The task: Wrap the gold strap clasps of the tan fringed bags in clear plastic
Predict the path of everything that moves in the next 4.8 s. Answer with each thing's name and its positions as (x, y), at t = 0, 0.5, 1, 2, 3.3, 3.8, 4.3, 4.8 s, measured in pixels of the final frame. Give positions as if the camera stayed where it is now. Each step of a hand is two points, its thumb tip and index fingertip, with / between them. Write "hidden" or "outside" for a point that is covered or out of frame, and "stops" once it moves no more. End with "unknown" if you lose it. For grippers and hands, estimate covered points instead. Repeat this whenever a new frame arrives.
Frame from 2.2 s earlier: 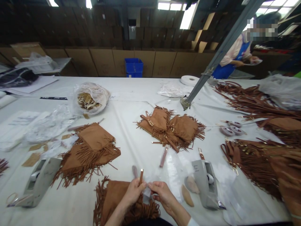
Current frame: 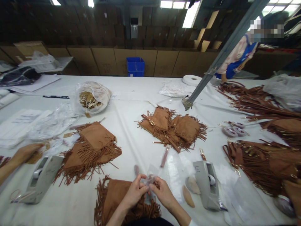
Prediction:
small clear plastic sleeve: (150, 180) (154, 178) (152, 181) (153, 181) (157, 182) (156, 184) (156, 184) (153, 182)
left hand: (149, 185)/(147, 180) (146, 189)/(147, 190) (147, 189)/(144, 189) (146, 191)/(143, 193) (148, 192)/(148, 191) (149, 187)/(147, 188) (149, 182)/(146, 187) (149, 184)/(147, 189)
right hand: (149, 183)/(147, 181) (154, 176)/(153, 179) (146, 187)/(145, 187) (150, 177)/(150, 183) (152, 181)/(152, 181) (149, 188)/(148, 189) (149, 191)/(150, 187) (152, 185)/(151, 184)

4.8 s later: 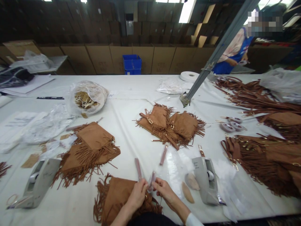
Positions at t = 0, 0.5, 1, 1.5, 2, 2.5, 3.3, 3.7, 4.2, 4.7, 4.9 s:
left hand: (148, 183)/(146, 188) (150, 183)/(150, 183) (149, 183)/(148, 189) (154, 187)/(151, 188) (148, 182)/(150, 188) (150, 185)/(149, 188) (150, 188)/(151, 191) (149, 186)/(149, 188) (149, 185)/(149, 191) (151, 190)/(151, 193) (152, 188)/(151, 189)
right hand: (151, 184)/(150, 183) (150, 181)/(151, 186) (150, 185)/(151, 187) (151, 181)/(153, 187) (152, 184)/(153, 190) (151, 183)/(153, 188) (151, 179)/(152, 185) (151, 179)/(152, 184) (159, 174)/(160, 179) (151, 179)/(153, 184) (151, 181)/(154, 182)

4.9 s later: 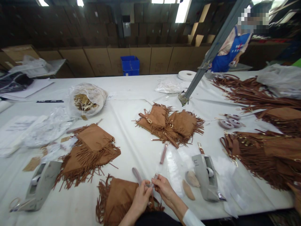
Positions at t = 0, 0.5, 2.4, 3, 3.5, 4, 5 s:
tan fringed bag with strap: (122, 200) (122, 198) (128, 194) (122, 201) (122, 200) (123, 197) (121, 199)
small clear plastic sleeve: (153, 182) (152, 184) (155, 188) (157, 183) (155, 182) stops
left hand: (152, 186)/(152, 187) (151, 188)/(150, 193) (154, 194)/(153, 194) (153, 187)/(155, 190) (152, 187)/(153, 191) (153, 189)/(154, 187) (149, 186)/(152, 188)
right hand: (151, 179)/(154, 180) (181, 167)/(178, 167) (224, 225)/outside (153, 185)/(155, 193) (152, 183)/(154, 191) (153, 185)/(156, 193) (150, 184)/(150, 184)

